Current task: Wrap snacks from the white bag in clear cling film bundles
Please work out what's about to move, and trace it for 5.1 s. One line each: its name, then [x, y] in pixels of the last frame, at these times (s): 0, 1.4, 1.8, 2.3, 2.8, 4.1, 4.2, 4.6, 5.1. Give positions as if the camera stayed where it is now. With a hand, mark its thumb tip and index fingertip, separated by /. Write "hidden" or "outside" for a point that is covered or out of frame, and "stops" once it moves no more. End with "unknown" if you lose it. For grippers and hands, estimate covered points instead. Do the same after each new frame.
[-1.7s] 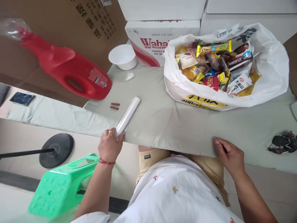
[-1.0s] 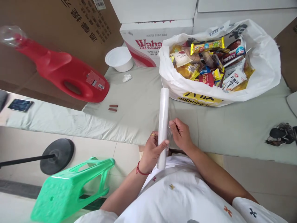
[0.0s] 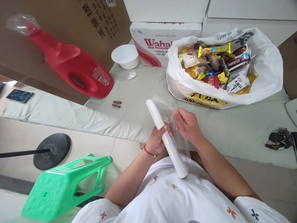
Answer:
cling film roll: [166, 138] [155, 131] [152, 133] [153, 136] [155, 138] [133, 114] stops
clear cling film sheet: [175, 129] [192, 131] [192, 130] [192, 131] [188, 132] [188, 129] [195, 129] [196, 130] [191, 130]
left hand: [166, 124]/[167, 124] [162, 124]/[153, 122] [160, 125]/[151, 123] [159, 120]/[156, 127] [163, 133]/[157, 138] [141, 101]/[133, 101] [141, 101]/[130, 97] [193, 124]/[188, 114] [181, 151]/[183, 137]
right hand: [173, 112]/[174, 122] [224, 121]/[220, 127] [229, 123]/[224, 129] [225, 126]/[226, 130] [177, 126]/[172, 114] [223, 128]/[227, 138] [221, 126]/[227, 135] [213, 118]/[219, 125] [191, 112]/[194, 114]

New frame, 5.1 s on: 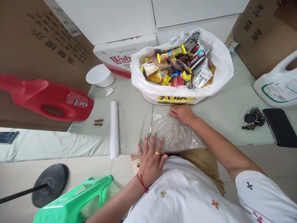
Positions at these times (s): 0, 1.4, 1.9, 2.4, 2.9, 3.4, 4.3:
clear cling film sheet: [174, 130] [165, 134] stops
handful of small snack packets: [177, 82] [181, 78] [205, 62] [165, 125] [165, 124] [159, 125] [159, 129]
left hand: [164, 153]/[164, 139] [161, 124]/[159, 114] [160, 124]/[159, 114] [156, 121]/[159, 114] [159, 123]/[159, 114] [156, 121]/[159, 114] [154, 119]/[158, 112]
right hand: [169, 113]/[174, 114] [177, 84]/[183, 77] [203, 63]/[209, 56] [162, 125]/[168, 122] [175, 127]/[178, 117] [159, 119]/[161, 114] [158, 132]/[161, 120]

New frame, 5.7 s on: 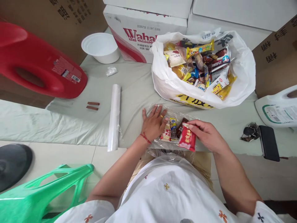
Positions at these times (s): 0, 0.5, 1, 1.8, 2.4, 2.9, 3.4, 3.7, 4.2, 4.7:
handful of small snack packets: [180, 132] [170, 133] [174, 130] [175, 129] [175, 128] [176, 128] [166, 130] [167, 133] [170, 131] [170, 131]
right hand: [186, 126]/[182, 127] [172, 123]/[170, 120] [187, 128]/[189, 124] [183, 125]/[190, 132] [181, 125]/[193, 121] [190, 123]/[198, 120] [163, 126]/[171, 122] [171, 125]/[173, 121] [179, 127]/[180, 127] [183, 130]/[183, 129]

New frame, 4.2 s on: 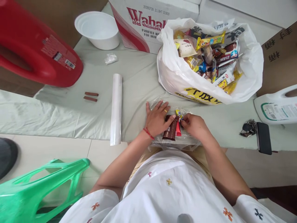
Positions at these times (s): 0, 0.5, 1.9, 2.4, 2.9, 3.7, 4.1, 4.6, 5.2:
clear cling film sheet: [172, 128] [172, 128] [173, 123] [180, 123] [184, 125] [180, 125] [184, 126] stops
left hand: [174, 116]/[172, 108] [174, 115]/[172, 108] [157, 111]/[153, 114] [176, 115]/[169, 110] [182, 118]/[186, 112] [178, 119]/[184, 125] [178, 119]/[183, 125] [179, 120]/[183, 125] [181, 127]/[183, 127]
right hand: [183, 122]/[183, 121] [187, 125]/[187, 123] [169, 133]/[172, 121] [170, 133]/[172, 121] [173, 131]/[176, 119] [181, 132]/[180, 130] [167, 138]/[156, 135] [183, 150]/[176, 149] [199, 129]/[198, 131]

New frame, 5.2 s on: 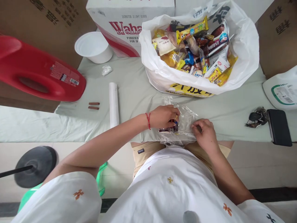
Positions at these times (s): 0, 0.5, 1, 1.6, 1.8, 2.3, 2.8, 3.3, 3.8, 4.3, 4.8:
clear cling film sheet: [180, 124] [172, 127] [166, 123] [166, 114] [165, 113] [166, 114] [167, 114] [167, 114] [170, 116] [170, 123] [171, 124]
handful of small snack packets: [170, 126] [170, 127] [165, 123] [166, 114] [165, 113] [165, 114] [166, 114] [165, 115] [168, 115] [168, 121] [169, 121]
left hand: [175, 124]/[177, 124] [175, 123]/[176, 124] [166, 118]/[169, 120] [157, 102]/[153, 104] [161, 107]/[161, 103] [160, 97]/[158, 102] [163, 93]/[156, 97] [167, 101]/[159, 103] [162, 102]/[165, 105] [172, 124]/[167, 118] [172, 124]/[167, 117]
right hand: [194, 124]/[194, 126] [181, 115]/[182, 120] unknown

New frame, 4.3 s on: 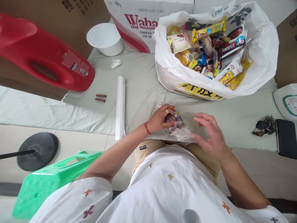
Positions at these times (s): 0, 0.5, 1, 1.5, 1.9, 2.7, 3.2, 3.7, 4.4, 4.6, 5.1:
cling film roll: [121, 107] [121, 107] [121, 107] [121, 107] [121, 107] [121, 107] [121, 107] [121, 107] [121, 107] [121, 107] [116, 102]
clear cling film sheet: [175, 123] [177, 124] [174, 123] [170, 121] [171, 116] [167, 118] [169, 120] [166, 117] [232, 146] hidden hidden
handful of small snack packets: [174, 121] [174, 121] [174, 121] [170, 122] [171, 118] [167, 118] [169, 120] [166, 117] [232, 146] hidden hidden
left hand: [178, 124]/[173, 117] [178, 124]/[173, 117] [178, 125]/[173, 120] [171, 120]/[174, 114] [175, 119]/[163, 99] [168, 115]/[168, 111] [171, 135]/[170, 119] [165, 120]/[166, 114] [168, 127]/[168, 125] [167, 127]/[169, 126] [118, 123]/[120, 126]
right hand: [190, 133]/[191, 119] [199, 148]/[194, 143] [183, 138]/[177, 139] [172, 121]/[174, 122] [177, 107]/[177, 102] [170, 118]/[165, 114] [173, 126]/[173, 107] [174, 133]/[171, 106] [234, 142]/[233, 134] unknown

